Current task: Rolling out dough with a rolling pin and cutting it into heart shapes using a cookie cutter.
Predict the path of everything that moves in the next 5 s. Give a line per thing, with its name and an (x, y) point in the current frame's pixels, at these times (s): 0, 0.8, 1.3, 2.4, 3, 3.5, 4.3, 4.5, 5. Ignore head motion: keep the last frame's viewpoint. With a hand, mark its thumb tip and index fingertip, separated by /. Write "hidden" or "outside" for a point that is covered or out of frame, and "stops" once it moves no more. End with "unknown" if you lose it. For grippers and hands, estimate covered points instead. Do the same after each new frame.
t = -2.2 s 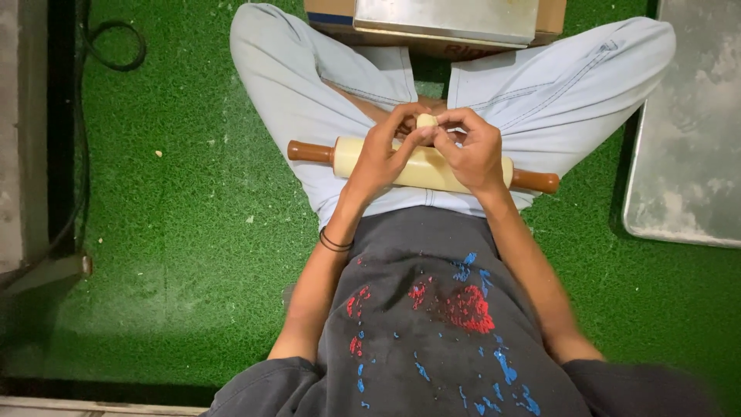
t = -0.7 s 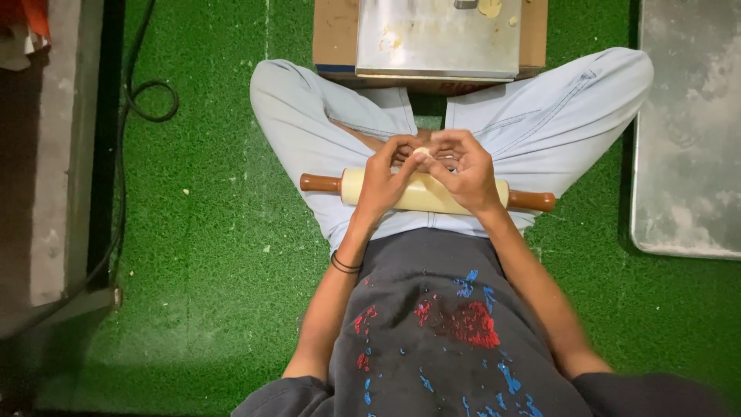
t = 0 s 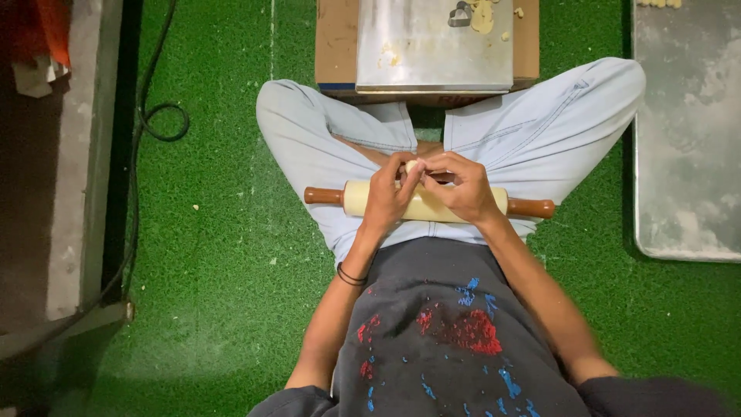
left hand: (425, 168)/(419, 160) (413, 168)/(412, 152) (416, 167)/(415, 155) (416, 165)/(417, 148) (409, 160)/(415, 149) (415, 166)/(417, 150) (421, 166)/(416, 157) (422, 164)/(418, 158) (403, 120)/(429, 116)
right hand: (421, 178)/(423, 165) (415, 181)/(419, 155) (421, 174)/(422, 164) (424, 169)/(426, 154) (420, 172)/(420, 159) (425, 169)/(429, 149) (419, 179)/(422, 152) (421, 174)/(423, 157) (412, 177)/(414, 172)

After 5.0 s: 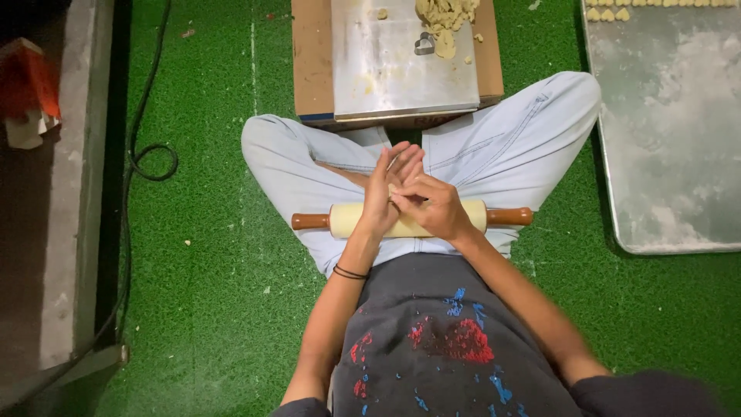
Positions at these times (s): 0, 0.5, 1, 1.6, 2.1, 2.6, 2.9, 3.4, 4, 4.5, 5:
left hand: (382, 148)/(407, 143) (373, 170)/(418, 146) (358, 161)/(409, 135) (352, 177)/(392, 132) (379, 211)/(398, 152) (341, 188)/(383, 142) (345, 199)/(378, 157) (375, 196)/(408, 169) (366, 193)/(413, 163) (351, 183)/(398, 150) (362, 192)/(409, 163)
right hand: (395, 199)/(396, 194) (389, 193)/(380, 154) (387, 190)/(371, 147) (386, 231)/(367, 165) (389, 288)/(370, 185) (379, 282)/(358, 191) (378, 284)/(358, 190) (390, 296)/(351, 202) (389, 276)/(360, 189) (386, 287)/(360, 197) (387, 285)/(359, 192)

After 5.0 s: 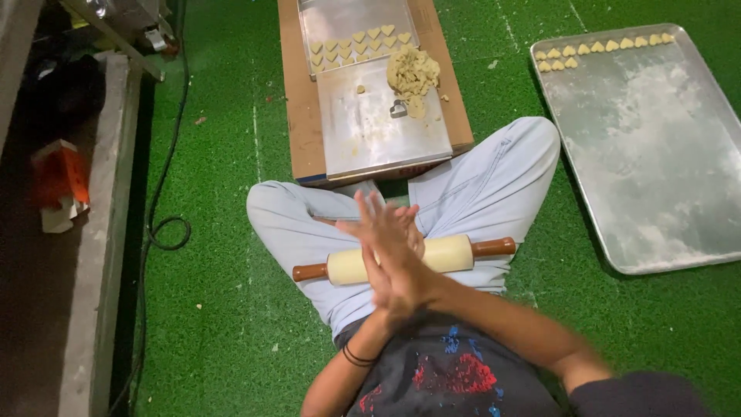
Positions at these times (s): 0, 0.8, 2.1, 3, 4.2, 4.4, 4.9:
small ball of dough: hidden hidden (378, 196) hidden hidden hidden (386, 166)
metal heart-shaped cookie cutter: (398, 109) (398, 109) (398, 109) (404, 126) (458, 143) (458, 141) (459, 135)
left hand: (348, 235)/(389, 205) (320, 241)/(363, 198) (356, 179)/(374, 170) (381, 151)/(373, 137) (407, 168)/(379, 145) (383, 153)/(375, 140) (374, 161)/(392, 168)
right hand: (370, 320)/(339, 235) (373, 342)/(336, 249) (378, 204)/(378, 185) (418, 151)/(416, 147) (461, 172)/(468, 176) (463, 162)/(471, 171) (459, 151)/(463, 155)

